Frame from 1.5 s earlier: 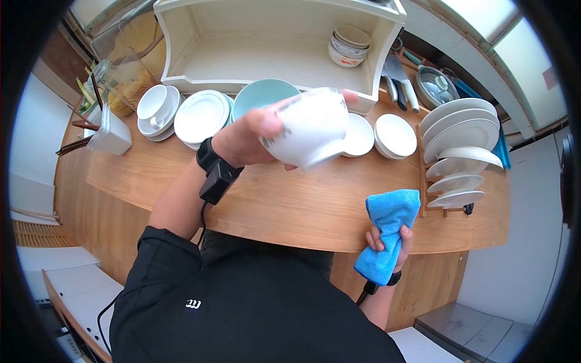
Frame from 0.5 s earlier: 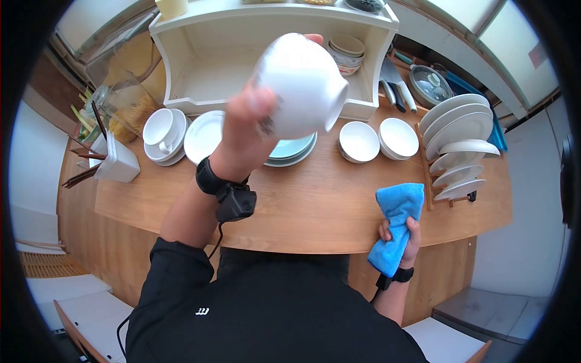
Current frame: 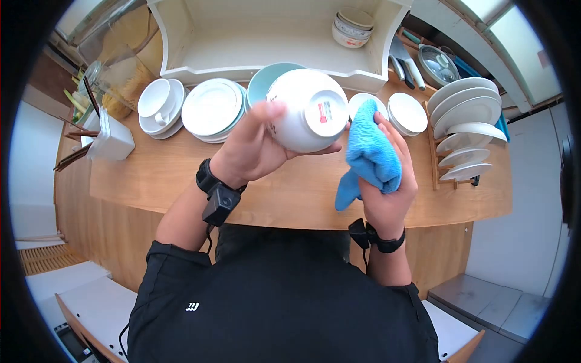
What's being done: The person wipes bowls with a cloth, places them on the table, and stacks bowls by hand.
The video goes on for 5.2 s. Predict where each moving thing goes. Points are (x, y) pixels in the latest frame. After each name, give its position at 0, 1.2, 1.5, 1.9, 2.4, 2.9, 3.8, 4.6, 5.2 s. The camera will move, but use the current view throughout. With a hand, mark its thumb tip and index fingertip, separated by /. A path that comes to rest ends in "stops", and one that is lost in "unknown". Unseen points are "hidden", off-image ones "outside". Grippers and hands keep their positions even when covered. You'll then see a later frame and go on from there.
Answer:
white bowl with gray floral pattern: (307, 110) (310, 120) (304, 140) (325, 155) (331, 168) (315, 145) (310, 173) (332, 173) (349, 131)
blue microfiber cloth: (370, 154) (335, 185) (326, 164) (364, 159) (364, 160) (350, 166) (343, 190) (367, 175) (385, 161)
left hand: (271, 80)/(328, 81) (287, 109)/(315, 82) (273, 133)/(324, 120) (335, 185)/(340, 147) (332, 208)/(341, 174) (298, 131)/(311, 116) (275, 123)/(314, 147) (333, 151)/(342, 150) (296, 98)/(323, 95)
right hand: (364, 164)/(378, 123) (332, 201)/(330, 164) (330, 178)/(326, 145) (353, 183)/(355, 126) (349, 187)/(346, 144) (341, 186)/(352, 149) (311, 210)/(323, 203) (341, 201)/(360, 170) (335, 169)/(391, 130)

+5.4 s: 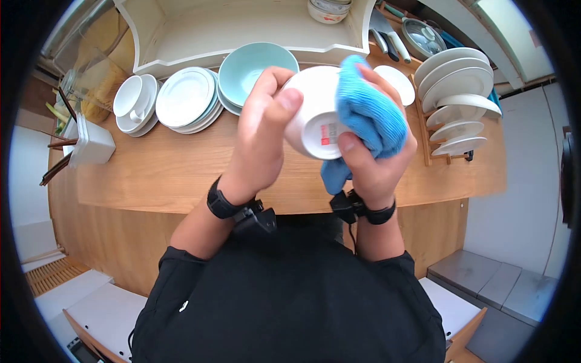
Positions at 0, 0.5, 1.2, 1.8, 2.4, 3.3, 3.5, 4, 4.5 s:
white bowl with gray floral pattern: (318, 111) (309, 106) (316, 118) (311, 127) (317, 119) (300, 115) (312, 114) (326, 135) (311, 153)
blue microfiber cloth: (369, 117) (359, 111) (368, 116) (362, 117) (374, 123) (350, 114) (353, 107) (367, 120) (354, 136)
left hand: (291, 82)/(305, 84) (259, 87)/(294, 83) (252, 94)/(304, 90) (225, 123)/(285, 99) (236, 96)/(308, 79) (264, 69)/(316, 75) (257, 94)/(300, 80) (275, 95)/(326, 112) (290, 81)/(330, 103)
right hand: (350, 126)/(375, 80) (331, 119)/(353, 75) (356, 130)/(361, 84) (338, 145)/(346, 89) (344, 146)/(364, 89) (311, 146)/(332, 92) (337, 113)/(344, 79) (354, 150)/(343, 95) (328, 181)/(335, 123)

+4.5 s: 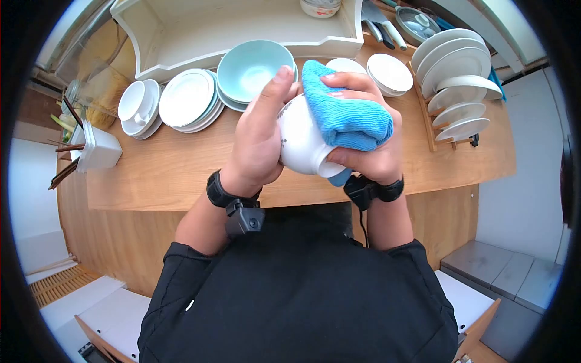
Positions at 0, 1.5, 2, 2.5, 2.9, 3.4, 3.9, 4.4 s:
white bowl with gray floral pattern: (305, 136) (293, 120) (286, 139) (281, 143) (288, 120) (289, 130) (270, 140) (251, 141)
blue microfiber cloth: (346, 116) (341, 134) (328, 145) (323, 140) (326, 147) (332, 146) (394, 153) (284, 167)
left hand: (279, 69)/(321, 88) (247, 75)/(297, 83) (275, 86)/(311, 94) (266, 80)/(310, 99) (249, 82)/(293, 80) (259, 83)/(295, 100) (198, 96)/(282, 79) (186, 164)/(268, 84)
right hand: (324, 164)/(325, 105) (306, 176)/(322, 136) (334, 177)/(311, 146) (324, 171)/(310, 138) (299, 162)/(311, 130) (309, 173)/(318, 144) (362, 154)/(397, 126) (273, 190)/(258, 156)

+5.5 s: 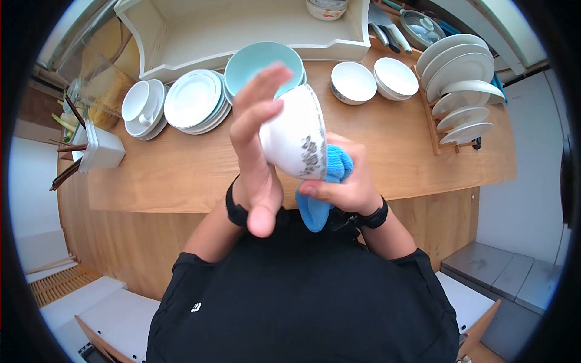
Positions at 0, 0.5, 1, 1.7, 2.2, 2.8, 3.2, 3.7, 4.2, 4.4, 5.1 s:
white bowl with gray floral pattern: (295, 133) (276, 142) (260, 135) (271, 165) (281, 131) (278, 139) (281, 137) (298, 153) (338, 133) (339, 118) (343, 95)
blue microfiber cloth: (328, 177) (306, 164) (351, 181) (289, 137) (315, 157) (384, 127) (331, 150) (346, 167) (424, 168) (422, 172) (423, 173)
left hand: (272, 248)/(279, 96) (210, 123)/(294, 89) (202, 153)/(274, 76) (238, 113)/(289, 119) (236, 108)/(277, 93) (260, 131)/(274, 109) (287, 152)/(288, 122) (296, 162)/(300, 134) (324, 167)/(324, 163) (325, 147)/(328, 144) (344, 128)/(342, 117)
right hand: (299, 196)/(297, 163) (295, 181)/(282, 154) (372, 171)/(317, 133) (307, 157)/(282, 145) (298, 169)/(297, 129) (391, 116)/(379, 97) (329, 155)/(324, 134) (340, 176)/(337, 158) (429, 154)/(432, 148) (433, 159)/(433, 155) (429, 167)/(430, 151)

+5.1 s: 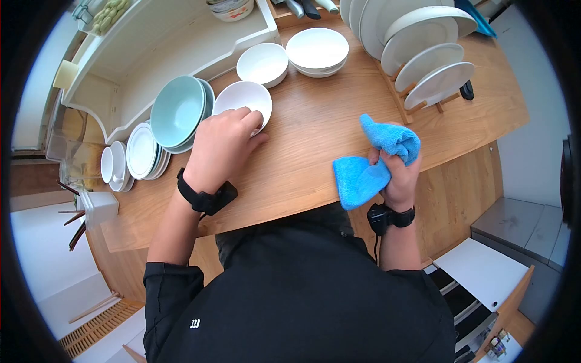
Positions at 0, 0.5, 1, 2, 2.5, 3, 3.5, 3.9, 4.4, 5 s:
white bowl with gray floral pattern: (317, 49) (327, 49) (329, 45) (167, 145) (168, 164) (168, 201) (178, 184) (175, 187) (191, 166) (183, 175)
blue microfiber cloth: (377, 161) (376, 163) (376, 166) (191, 178) (191, 155) (162, 197) (192, 168) (178, 185) (171, 193) (169, 210)
left hand: (260, 138)/(250, 129) (333, 75)/(327, 16) (331, 64)/(335, 23) (109, 165)/(154, 98) (110, 167)/(162, 120) (123, 179)/(170, 182) (125, 171)/(167, 157) (130, 157)/(164, 166) (139, 157)/(169, 143) (134, 157)/(152, 145)
right hand: (382, 152)/(383, 127) (378, 154)/(382, 128) (379, 156)/(381, 131) (193, 182)/(174, 169) (195, 156)/(170, 115) (178, 226)/(142, 200) (195, 201)/(178, 159) (196, 207)/(162, 194) (176, 214)/(155, 187) (170, 225)/(156, 200)

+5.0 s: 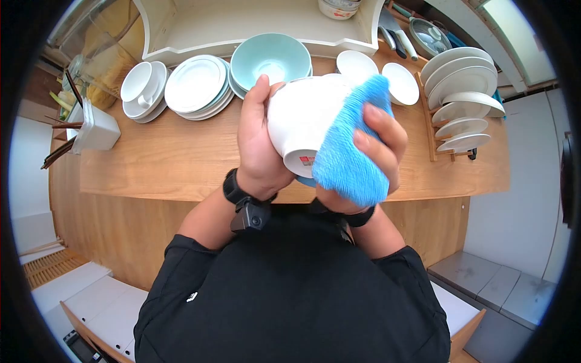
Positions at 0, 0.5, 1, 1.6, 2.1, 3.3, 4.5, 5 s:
white bowl with gray floral pattern: (305, 123) (311, 109) (321, 131) (315, 128) (321, 116) (333, 136) (285, 136) (264, 128)
blue microfiber cloth: (352, 148) (364, 100) (361, 101) (364, 112) (373, 124) (385, 127) (349, 155) (326, 209)
left hand: (257, 74)/(314, 77) (247, 87)/(299, 70) (276, 76)/(302, 104) (300, 53)/(344, 96) (263, 72)/(321, 74) (283, 84)/(339, 91) (251, 106)/(295, 75) (230, 161)/(261, 48)
right hand: (311, 166)/(355, 131) (346, 103)/(346, 67) (335, 108)/(330, 76) (335, 159)/(359, 95) (336, 137)/(369, 104) (353, 155)/(379, 106) (344, 168)/(349, 139) (310, 224)/(299, 194)

